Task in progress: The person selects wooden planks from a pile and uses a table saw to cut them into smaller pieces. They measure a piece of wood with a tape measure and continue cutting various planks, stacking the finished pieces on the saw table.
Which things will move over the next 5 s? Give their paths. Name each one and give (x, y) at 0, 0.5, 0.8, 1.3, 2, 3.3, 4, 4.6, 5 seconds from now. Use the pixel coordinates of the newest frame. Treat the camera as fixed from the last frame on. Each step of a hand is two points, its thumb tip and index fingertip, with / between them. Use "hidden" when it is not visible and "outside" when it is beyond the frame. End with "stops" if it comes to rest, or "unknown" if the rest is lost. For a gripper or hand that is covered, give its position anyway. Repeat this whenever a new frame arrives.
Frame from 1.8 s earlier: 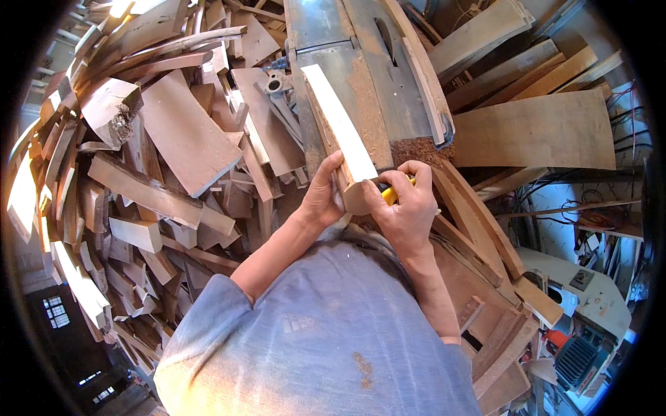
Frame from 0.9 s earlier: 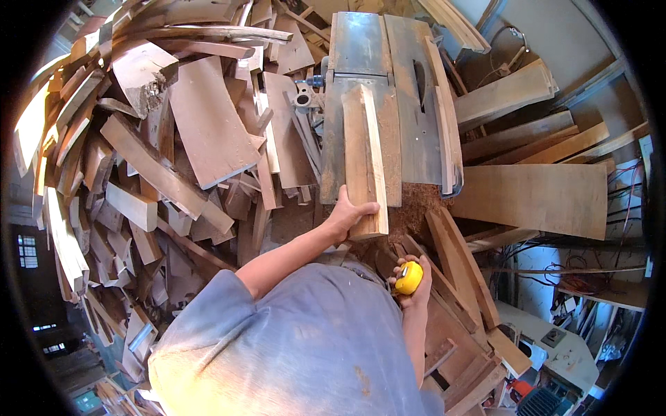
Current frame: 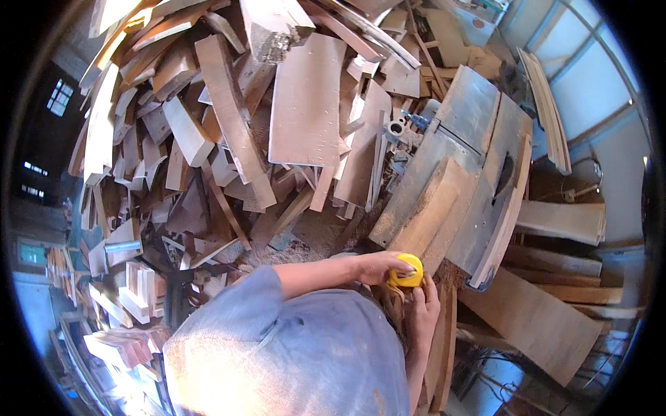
yellow tape measure: (406, 270) (268, 108) (254, 89) (239, 69) (251, 70) stops
thick rough-edged plank: (432, 213) (432, 213) (432, 213) (432, 213) (431, 237) (389, 218) (393, 211) (400, 198) (401, 200)
thin pinkish wood strip: (496, 237) (496, 237) (496, 237) (496, 237) (496, 237) (496, 237) (443, 339) outside outside
left hand: (413, 268)/(419, 271) (271, 96)/(270, 98) (239, 72)/(232, 70) (249, 68)/(239, 61) (399, 240)/(398, 230) (395, 216)/(392, 187) (404, 219)/(400, 193) (411, 207)/(405, 186) (413, 210)/(409, 186)
right hand: (421, 288)/(427, 274) (412, 314)/(413, 309) (409, 322)/(410, 319) (398, 305)/(399, 305) (397, 298)/(394, 294) (423, 282)/(420, 289) (406, 375)/(404, 372) outside outside

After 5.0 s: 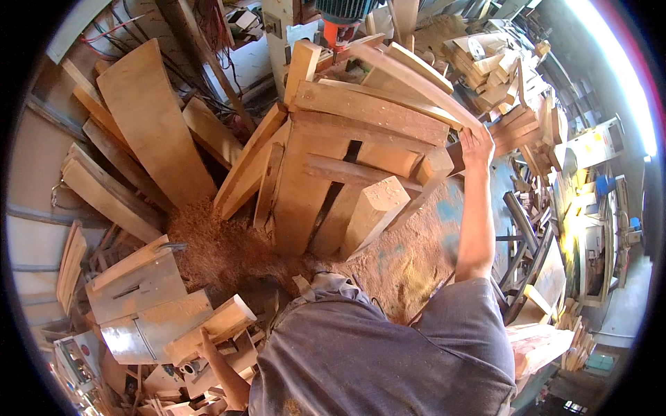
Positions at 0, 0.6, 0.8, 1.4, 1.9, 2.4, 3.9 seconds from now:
thin pinkish wood strip: (418, 83) (470, 172) (453, 171) (427, 176) (427, 176) hidden hidden
long yellowish wood strip: (393, 100) (393, 100) (393, 100) (393, 100) (406, 90) (251, 135) (177, 268)
left hand: (203, 327)/(200, 337) (200, 327)/(198, 340) (200, 327)/(197, 341) (203, 328)/(201, 338) (214, 336)/(207, 348) (220, 244)/(219, 232) (190, 254)/(189, 260)
right hand: (485, 129)/(477, 127) (471, 213)/(463, 207) (454, 206)/(444, 201) (466, 135)/(464, 142) (474, 120)/(480, 109) (407, 133)/(402, 127) (233, 239)/(236, 240)

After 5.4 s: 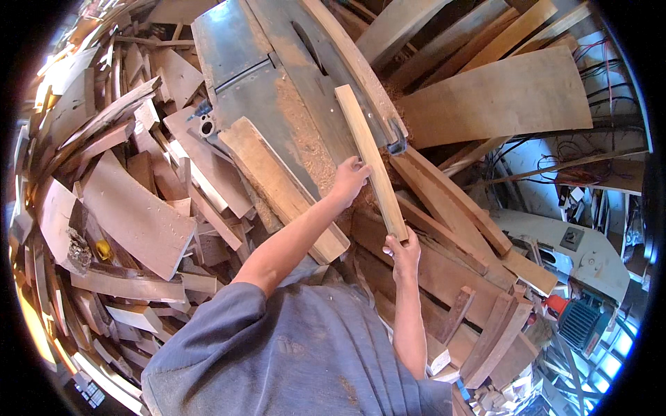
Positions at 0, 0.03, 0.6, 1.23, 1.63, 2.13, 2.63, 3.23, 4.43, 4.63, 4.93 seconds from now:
thick rough-edged plank: (284, 188) (284, 188) (284, 188) (284, 188) (282, 193) (308, 193) (372, 176) (363, 153) (346, 118) (347, 115) (344, 110)
long yellowish wood strip: (373, 161) (373, 161) (371, 123) (360, 96) stops
left hand: (371, 167)/(368, 167) (371, 167)/(368, 167) (382, 154)/(375, 141) (371, 125)/(364, 112) (267, 183)/(237, 172) (288, 171)/(283, 169) (357, 162)/(345, 153) (347, 138)/(337, 131) (327, 102)/(317, 97) (326, 99)/(317, 94) (324, 93)/(316, 88)
right hand: (388, 237)/(400, 226) (389, 237)/(399, 226) (402, 189)/(397, 190) (385, 166)/(385, 169) (339, 247)/(336, 243) (368, 251)/(367, 246) (412, 242)/(406, 238) (402, 223)/(398, 239) (386, 185)/(381, 202) (384, 182)/(379, 199) (382, 176)/(377, 194)

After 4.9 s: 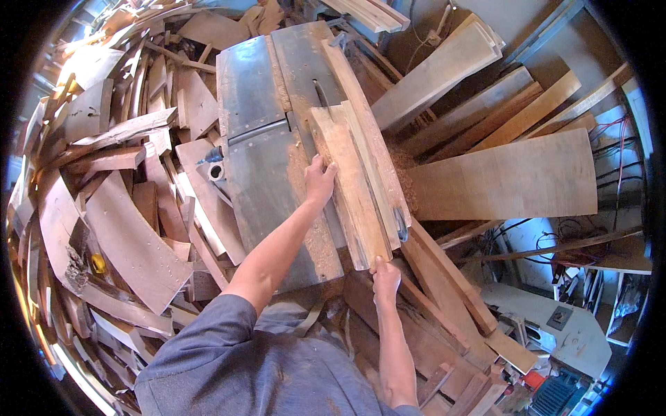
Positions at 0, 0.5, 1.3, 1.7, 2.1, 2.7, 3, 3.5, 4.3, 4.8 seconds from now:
thick rough-edged plank: (352, 187) (347, 176) (341, 156) (339, 149) (334, 143) (332, 133) (331, 128) (328, 121) (324, 112) (324, 110)
left hand: (335, 165)/(328, 158) (331, 153)/(325, 147) (358, 244)/(349, 217) (354, 230)/(345, 207) (352, 222)/(343, 198) (349, 210)/(338, 188) (348, 204)/(337, 183) (344, 194)/(334, 174) (341, 184)/(332, 162) (340, 185)/(332, 160)
right hand: (379, 257)/(372, 274) (377, 246)/(370, 263) (373, 226)/(366, 240) (370, 216)/(364, 230) (366, 207)/(361, 223) (363, 195)/(358, 210) (361, 190)/(356, 205) (358, 181)/(353, 196) (354, 171)/(348, 187) (368, 176)/(365, 163)

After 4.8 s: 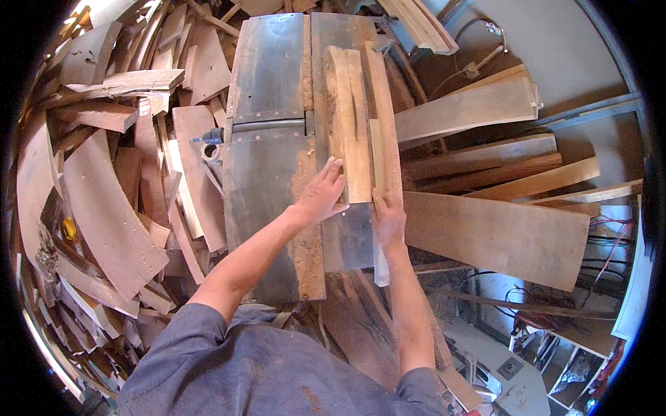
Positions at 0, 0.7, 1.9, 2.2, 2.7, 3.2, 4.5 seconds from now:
thick rough-edged plank: (349, 122) (346, 112) (344, 87) (347, 58) (351, 28) (394, 31) (352, 281)
pale sawn wood piece: hidden hidden hidden hidden (318, 30) (295, 38) (271, 258)
left hand: (343, 206)/(342, 178) (341, 193)/(339, 166) (338, 160)/(338, 131) (331, 119)/(331, 96) (311, 67)/(303, 58) (282, 56)/(288, 60) (360, 302)/(348, 284)
right hand: (375, 205)/(375, 191) (374, 192)/(372, 177) (370, 157)/(367, 144) (369, 121)/(364, 109) (356, 63)/(365, 53) (426, 55)/(424, 62) (347, 350)/(346, 341)

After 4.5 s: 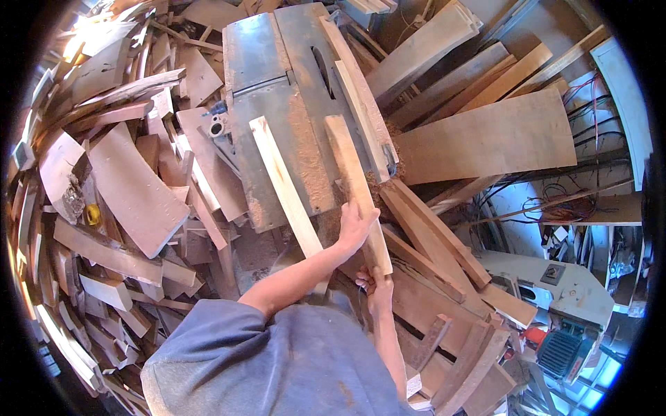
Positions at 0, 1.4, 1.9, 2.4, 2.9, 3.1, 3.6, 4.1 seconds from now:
thick rough-edged plank: (358, 192) (356, 147) (355, 146) (354, 144) (350, 141) (350, 139) (350, 133) (348, 126)
left hand: (371, 210)/(356, 200) (349, 144)/(339, 136) (348, 141)/(337, 133) (346, 136)/(338, 129) (342, 132)/(339, 133) (341, 130)/(338, 130) (340, 127)/(336, 124) (342, 120)/(333, 115)
right hand: (373, 268)/(371, 263) (376, 216)/(369, 234) (374, 213)/(368, 232) (372, 210)/(365, 229) (365, 208)/(360, 227) (365, 207)/(360, 225) (366, 200)/(361, 219) (366, 192)/(362, 212)

